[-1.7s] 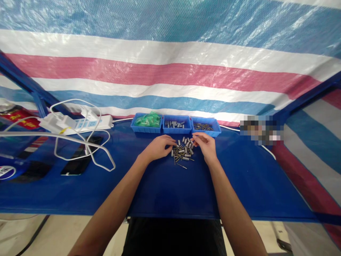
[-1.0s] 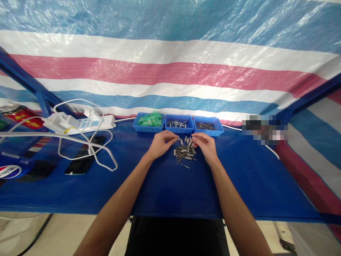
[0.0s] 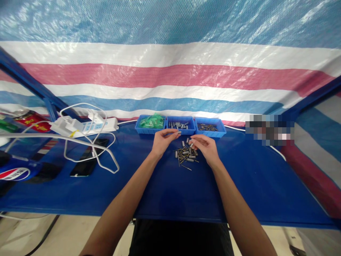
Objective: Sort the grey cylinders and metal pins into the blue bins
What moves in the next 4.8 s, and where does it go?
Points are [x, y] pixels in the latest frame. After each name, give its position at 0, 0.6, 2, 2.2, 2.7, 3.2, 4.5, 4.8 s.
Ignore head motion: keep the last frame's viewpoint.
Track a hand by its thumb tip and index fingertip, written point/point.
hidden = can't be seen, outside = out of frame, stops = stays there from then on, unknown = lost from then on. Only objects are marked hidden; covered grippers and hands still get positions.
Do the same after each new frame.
grey cylinder: [179, 133] [184, 126] hidden hidden hidden hidden hidden hidden
left hand: [180, 133]/[178, 131] [181, 133]/[185, 129] [173, 151]/[177, 151] [172, 149]/[175, 151] [173, 148]/[174, 147] [180, 148]/[180, 149] [175, 151]/[178, 149] [182, 144]/[183, 142]
right hand: [192, 140]/[191, 138] [201, 138]/[200, 129] [197, 140]/[194, 133] [197, 140]/[194, 133] [196, 140]/[194, 133] [189, 147]/[187, 141] [189, 144]/[188, 143] [190, 144]/[189, 142]

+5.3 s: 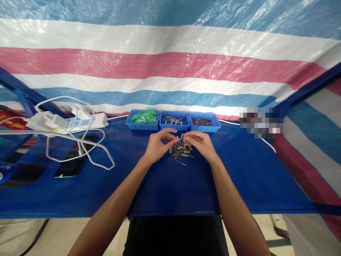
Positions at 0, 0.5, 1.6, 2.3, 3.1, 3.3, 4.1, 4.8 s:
pile of grey cylinders and metal pins: [181, 149] [181, 149] [181, 149] [181, 149] [181, 149] [181, 149] [182, 144] [179, 143]
grey cylinder: [177, 139] [178, 138] [165, 144] [180, 139] [174, 130] [175, 118] hidden hidden
left hand: [178, 141]/[177, 133] [177, 140]/[176, 133] [167, 147]/[167, 145] [180, 141]/[179, 138] [175, 127]/[175, 129] [175, 119]/[174, 116] [180, 155]/[180, 140] [169, 148]/[173, 142]
right hand: [185, 139]/[183, 136] [183, 138]/[183, 136] [197, 130]/[197, 126] [183, 138]/[181, 135] [187, 134]/[185, 134] [192, 132]/[190, 132] [186, 156]/[184, 137] [184, 141]/[185, 136]

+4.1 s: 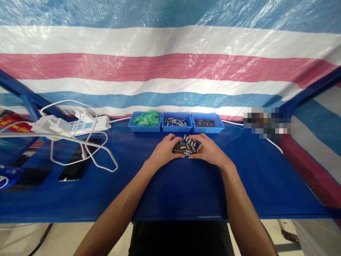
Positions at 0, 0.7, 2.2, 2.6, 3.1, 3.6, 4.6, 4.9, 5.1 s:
metal pin: hidden hidden [184, 141] [194, 131] [200, 128] hidden hidden hidden hidden
metal pin: hidden hidden hidden hidden hidden [173, 145] [180, 140] stops
left hand: [184, 157]/[183, 142] [172, 150]/[176, 144] [183, 142]/[180, 135] [173, 144]/[176, 142] [172, 145]/[175, 147] [172, 145]/[175, 145] [177, 143]/[176, 132] [178, 144]/[179, 135] [179, 145]/[180, 136]
right hand: [190, 158]/[187, 139] [188, 143]/[188, 138] [187, 145]/[186, 142] [196, 133]/[196, 130] [203, 132]/[203, 127] [202, 132]/[201, 129] [185, 143]/[184, 137] [182, 146]/[182, 143] [183, 145]/[181, 143]

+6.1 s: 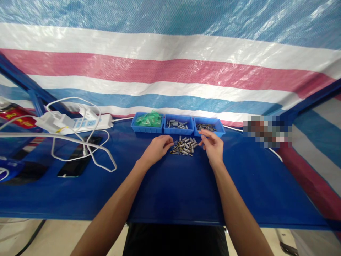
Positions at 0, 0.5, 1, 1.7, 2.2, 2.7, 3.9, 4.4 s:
metal pin: [174, 144] [182, 142] [183, 143] hidden hidden hidden hidden hidden
left hand: [173, 144]/[173, 145] [178, 143]/[180, 141] [180, 146]/[182, 142] [177, 149]/[179, 143] [176, 145]/[177, 142] [178, 144]/[175, 137] [178, 156]/[179, 146] [172, 151]/[175, 149]
right hand: [201, 136]/[201, 131] [187, 145]/[185, 141] [186, 146]/[185, 144] [202, 134]/[204, 127] [199, 136]/[199, 132] [190, 141]/[189, 137] [200, 136]/[201, 127] [196, 139]/[196, 131]

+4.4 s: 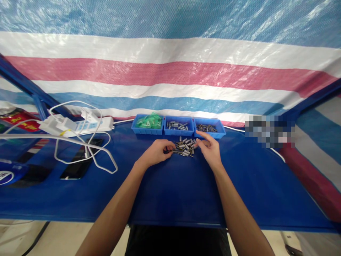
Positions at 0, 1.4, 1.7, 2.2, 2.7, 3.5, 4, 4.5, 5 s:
metal pin: hidden [170, 150] [176, 144] [181, 143] [181, 144] hidden hidden hidden hidden
left hand: [172, 152]/[176, 150] [165, 154]/[175, 145] [173, 147]/[179, 141] [179, 142]/[177, 141] [181, 142]/[179, 149] [173, 149]/[174, 149] [173, 145]/[173, 146] [177, 146]/[177, 144] [179, 146]/[182, 141]
right hand: [196, 140]/[196, 132] [192, 141]/[191, 137] [192, 141]/[190, 138] [186, 147]/[185, 142] [185, 148]/[184, 144] [197, 138]/[196, 134] [193, 139]/[192, 137] [187, 144]/[186, 141] [185, 147]/[184, 144]

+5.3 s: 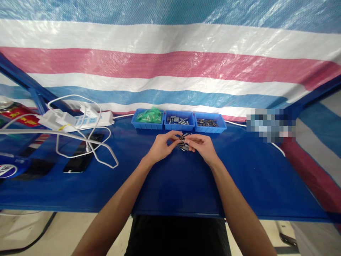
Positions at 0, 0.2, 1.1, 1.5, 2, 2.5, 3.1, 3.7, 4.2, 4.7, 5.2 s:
left hand: [180, 141]/[182, 135] [180, 144]/[181, 140] [178, 145]/[178, 146] [181, 142]/[179, 142] [181, 136]/[180, 133] [181, 138]/[180, 137] [179, 147]/[181, 148] [181, 145]/[181, 146] [182, 140]/[182, 139] [181, 138]/[180, 134] [183, 141]/[181, 134]
right hand: [186, 141]/[184, 139] [189, 136]/[189, 134] [198, 132]/[197, 127] [193, 134]/[191, 132] [187, 139]/[186, 136] [185, 143]/[184, 140] [201, 131]/[203, 122] [196, 133]/[195, 128] [191, 136]/[188, 134] [188, 140]/[185, 136] [186, 142]/[185, 140]

